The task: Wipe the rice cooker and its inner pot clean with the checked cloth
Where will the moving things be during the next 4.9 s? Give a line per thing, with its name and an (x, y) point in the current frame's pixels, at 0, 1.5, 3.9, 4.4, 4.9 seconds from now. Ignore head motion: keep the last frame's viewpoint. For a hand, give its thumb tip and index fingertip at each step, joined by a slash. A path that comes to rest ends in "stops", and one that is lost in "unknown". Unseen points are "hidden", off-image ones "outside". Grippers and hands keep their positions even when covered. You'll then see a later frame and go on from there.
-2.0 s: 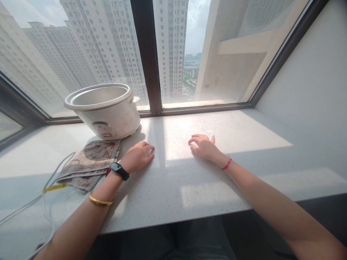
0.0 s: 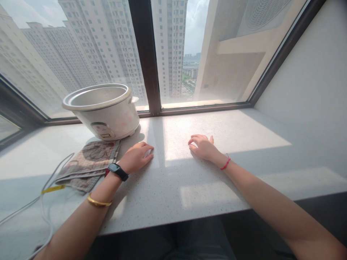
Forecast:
white rice cooker body: (107, 119) (106, 119) (172, 115) stops
metal inner pot: (98, 98) (98, 97) (171, 93) stops
left hand: (152, 155)/(154, 149) (67, 94)/(76, 101) (140, 94)/(137, 93) (144, 112)/(140, 113) (124, 150)/(116, 157)
right hand: (191, 145)/(189, 146) (118, 93)/(139, 93) unknown

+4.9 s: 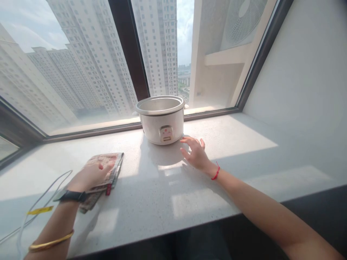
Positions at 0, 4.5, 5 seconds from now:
metal inner pot: (160, 106) hidden (162, 98)
checked cloth: (105, 177) (192, 152) (192, 152)
right hand: (182, 148)/(179, 143) (176, 164)/(178, 154) (176, 164)/(178, 153)

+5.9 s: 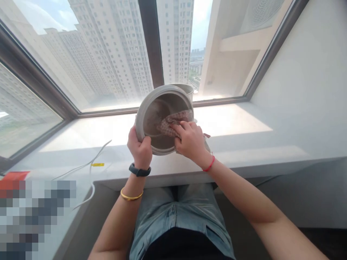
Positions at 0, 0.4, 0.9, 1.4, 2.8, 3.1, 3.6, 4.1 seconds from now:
metal inner pot: (164, 121) (173, 125) (168, 128) (172, 133) (172, 131) (171, 132) (174, 132) (177, 128)
checked cloth: (176, 123) (172, 133) (167, 145) (169, 148) (171, 145) (174, 143) (172, 143) (176, 145)
left hand: (146, 138)/(140, 124) (155, 141)/(152, 121) (149, 138)/(148, 120) (152, 129)/(156, 113) (158, 140)/(144, 127) (156, 135)/(151, 120) (159, 146)/(151, 142) (162, 116)/(157, 105)

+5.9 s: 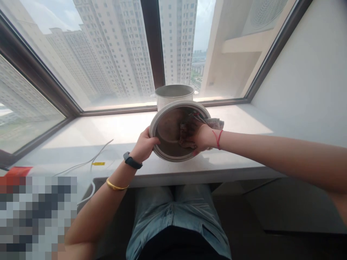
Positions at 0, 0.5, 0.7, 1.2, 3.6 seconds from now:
metal inner pot: (179, 131) (176, 128) (175, 128) (172, 128) (167, 124)
checked cloth: (196, 126) (177, 117) (175, 121) (198, 141) (203, 142)
right hand: (192, 155)/(182, 143) (164, 133)/(159, 122) (176, 133)/(168, 122) (198, 154)/(192, 147) (194, 147)/(208, 131)

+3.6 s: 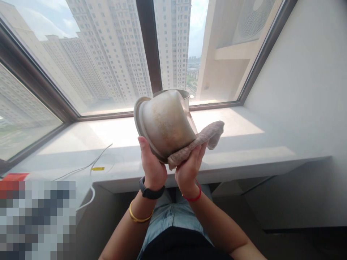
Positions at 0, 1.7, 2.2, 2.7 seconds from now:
metal inner pot: (165, 126) (176, 146) (174, 136) (172, 127)
checked cloth: (200, 142) (181, 115) (199, 148) (197, 162)
left hand: (138, 136)/(152, 121) (147, 133)/(161, 133) unknown
right hand: (191, 147)/(203, 131) (169, 106)/(169, 110) (194, 123)/(181, 128) (193, 130)/(185, 133)

